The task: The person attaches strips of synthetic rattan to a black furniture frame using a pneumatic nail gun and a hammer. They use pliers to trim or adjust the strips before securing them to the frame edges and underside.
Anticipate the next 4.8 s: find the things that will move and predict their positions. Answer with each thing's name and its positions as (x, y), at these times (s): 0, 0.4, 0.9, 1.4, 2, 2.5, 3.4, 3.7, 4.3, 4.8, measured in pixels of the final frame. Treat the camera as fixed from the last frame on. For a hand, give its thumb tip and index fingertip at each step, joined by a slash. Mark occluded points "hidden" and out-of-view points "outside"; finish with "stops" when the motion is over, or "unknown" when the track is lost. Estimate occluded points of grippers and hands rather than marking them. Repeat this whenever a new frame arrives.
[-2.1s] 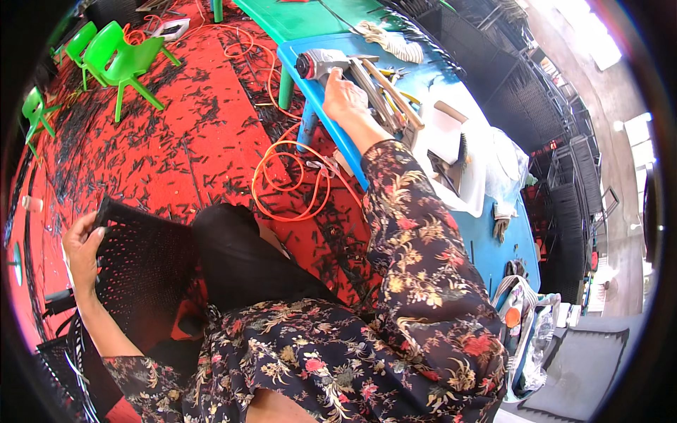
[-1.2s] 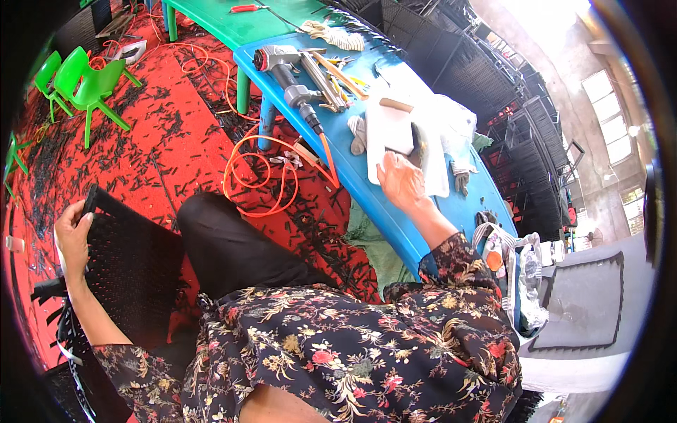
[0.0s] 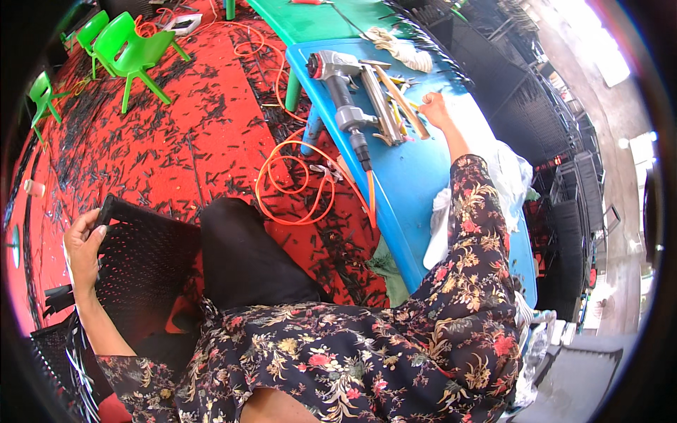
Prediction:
black woven rattan panel: (146, 270) (125, 268) (131, 275) (126, 273) (130, 264) (143, 255) (137, 259) (135, 268) (134, 264) (141, 254)
yellow-handled cutting pliers: (417, 107) (384, 108) (309, 115) (180, 149) (132, 179) (326, 90) hidden hidden hidden hidden
wooden-handled hammer: (398, 97) (398, 97) (398, 97) hidden hidden hidden (395, 76) (311, 30) (94, 174) (151, 176)
left hand: (99, 229)/(101, 211) (109, 222)/(102, 203) (109, 227)/(99, 196) (102, 212)/(108, 211) (106, 201)/(111, 199) (81, 197)/(82, 190) (104, 197)/(101, 193) (112, 204)/(111, 215) (109, 199)/(108, 211) (117, 189)/(115, 200)
right hand: (419, 107)/(421, 104) (420, 118)/(421, 108) (435, 121)/(440, 107) (190, 156)/(170, 133) (143, 173)/(136, 155) (301, 102)/(310, 92) (395, 81)/(396, 75) (328, 57)/(331, 30) (177, 190)/(151, 150) (204, 187)/(186, 153)

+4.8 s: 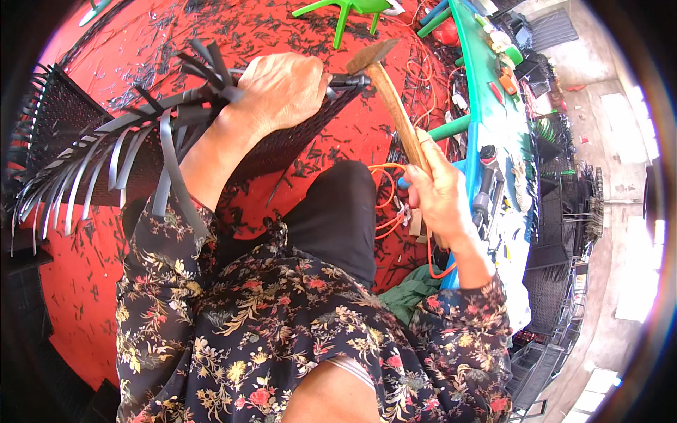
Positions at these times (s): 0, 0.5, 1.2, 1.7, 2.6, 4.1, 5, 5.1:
black woven rattan panel: (275, 146) (266, 144) (300, 162) (307, 180) (276, 214) (207, 210) (192, 179) (195, 179)
wooden-handled hammer: (400, 118) (524, 173) (494, 254) stops
left hand: (323, 75)/(305, 78) (302, 72)/(282, 76) (303, 140)/(291, 134) (310, 179)/(302, 166) (288, 271)/(282, 235) (318, 284)/(320, 273) (328, 173)/(314, 155) (328, 181)/(314, 162)
right hand: (410, 168)/(417, 130) (515, 182)/(526, 166) (494, 200)/(495, 193) (369, 156)/(328, 158) (366, 219)/(319, 192) (309, 212)/(307, 174) (348, 155)/(352, 158) (369, 134)/(361, 165)

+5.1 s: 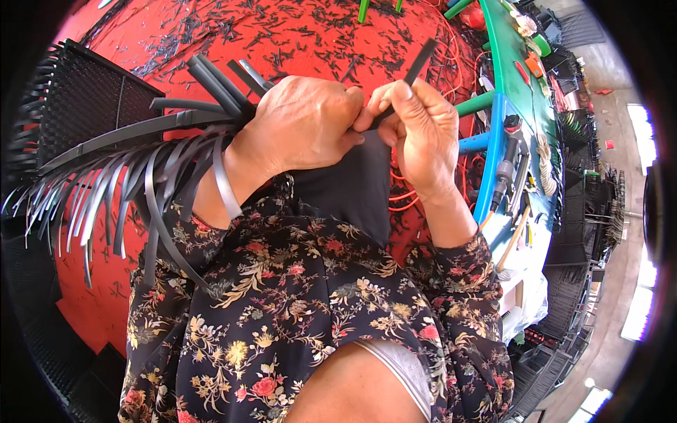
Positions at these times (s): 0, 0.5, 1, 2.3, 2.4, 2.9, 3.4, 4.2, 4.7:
black woven rattan panel: (222, 125) (240, 121) (243, 123) (214, 115) (211, 118) (196, 127) (197, 131) (206, 119) (222, 115)
left hand: (354, 133)/(340, 113) (356, 118)/(350, 98) (357, 117)/(353, 102) (318, 112)/(354, 88) (315, 118)/(356, 90) (312, 136)/(353, 96) (316, 135)/(354, 99) (327, 118)/(352, 88) (339, 115)/(353, 92)
right hand: (394, 81)/(386, 112) (402, 41)/(406, 84) (354, 32)/(369, 51) (345, 80)/(332, 70) (351, 72)/(337, 67) (331, 83)/(330, 81) (338, 102)/(314, 94) (373, 124)/(395, 126) (403, 127)/(412, 135)

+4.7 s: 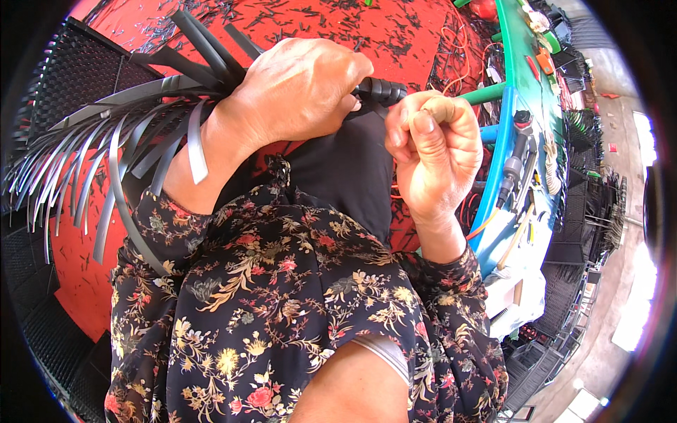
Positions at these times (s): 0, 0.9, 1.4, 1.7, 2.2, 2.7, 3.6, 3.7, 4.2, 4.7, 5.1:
black woven rattan panel: (217, 95) (214, 92) (223, 106) (222, 123) (238, 103) (233, 88) (293, 106) (302, 101) (316, 94) (228, 84) (232, 54)
grey pneumatic nail gun: (518, 157) (518, 157) (518, 157) (518, 157) (518, 157) (518, 157) (518, 157) (518, 157) (518, 157) (530, 147) (494, 20)
left hand: (345, 97)/(362, 72) (344, 99)/(360, 74) (357, 112)/(356, 88) (373, 115)/(358, 96) (373, 97)/(368, 80) (369, 86)/(368, 67) (348, 50)/(355, 32) (350, 44)/(356, 28) (340, 46)/(348, 34) (343, 58)/(352, 42) (335, 55)/(342, 40)
right hand: (418, 113)/(426, 123) (387, 128)/(382, 134) (399, 125)/(401, 136) (409, 75)/(402, 88) (392, 7)/(385, 35) (350, 17)/(362, 33) (393, 12)/(377, 23) (385, 45)/(383, 36) (516, 140)/(533, 151) (513, 151)/(519, 156) (539, 120)/(541, 122)

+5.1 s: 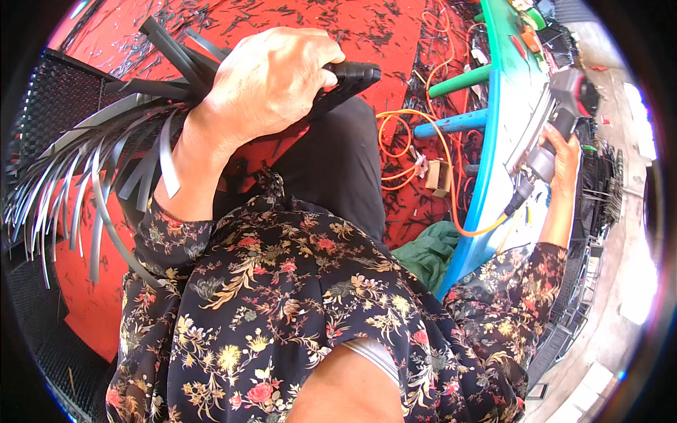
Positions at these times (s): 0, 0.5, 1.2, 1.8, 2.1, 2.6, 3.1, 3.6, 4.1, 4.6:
black woven rattan panel: (201, 111) (198, 174) (210, 169) (216, 154) (211, 164) (278, 177) (244, 176) (226, 185) (221, 200) (257, 198)
grey pneumatic nail gun: (550, 127) (487, 278) (469, 282) (466, 309) (518, 234) (509, 142) (516, 150) stops
yellow-handled cutting pliers: (533, 221) (533, 221) (533, 221) (533, 221) (533, 221) (533, 221) (533, 221) (527, 224) (567, 202) (409, 191)
left hand: (325, 95)/(332, 75) (324, 117)/(336, 100) (334, 116)/(345, 101) (336, 113)/(342, 99) (334, 119)/(331, 103) (288, 123)/(286, 108) (234, 121)/(240, 103) (213, 134)/(213, 103) (251, 142)/(265, 31) (284, 135)/(303, 25)
right hand: (545, 133)/(546, 134) (473, 244)/(469, 232) (456, 250)/(439, 205) (466, 229)/(460, 219) (513, 177)/(505, 161) (489, 137)/(506, 133) (523, 188)/(531, 185) (522, 215)/(532, 212) (565, 182)/(573, 171) (404, 146)/(412, 108)

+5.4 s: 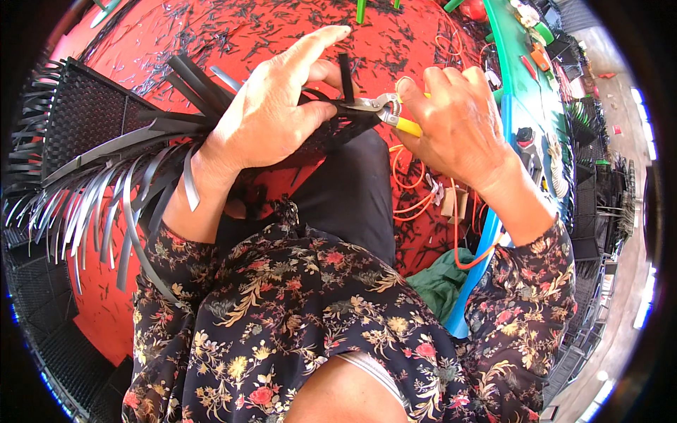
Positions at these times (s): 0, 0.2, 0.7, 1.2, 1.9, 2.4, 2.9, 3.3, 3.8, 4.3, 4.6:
black woven rattan panel: (296, 150) (295, 147) (283, 145) (281, 146) (238, 142) (220, 133) (228, 161) (242, 170) (247, 162) (237, 163) (235, 161)
yellow-handled cutting pliers: (394, 110) (424, 106) hidden hidden hidden hidden hidden hidden hidden hidden hidden
left hand: (322, 110)/(347, 31) (319, 106)/(347, 31) (334, 71)/(339, 17) (319, 49)/(314, 1) (426, 156)/(429, 94) (351, 120)/(344, 97) (357, 146)/(344, 120) (362, 147)/(346, 128) (360, 146)/(349, 127) (332, 133)/(355, 112) (327, 132)/(349, 110)
right hand: (405, 118)/(418, 98) (419, 114)/(439, 107) (518, 169)/(531, 157) (334, 96)/(347, 89) (371, 78)/(362, 80) (403, 72)/(372, 91) (412, 92)/(405, 119) (378, 46)/(379, 87) (340, 62)/(351, 82) (330, 82)/(335, 90) (341, 110)/(323, 97)

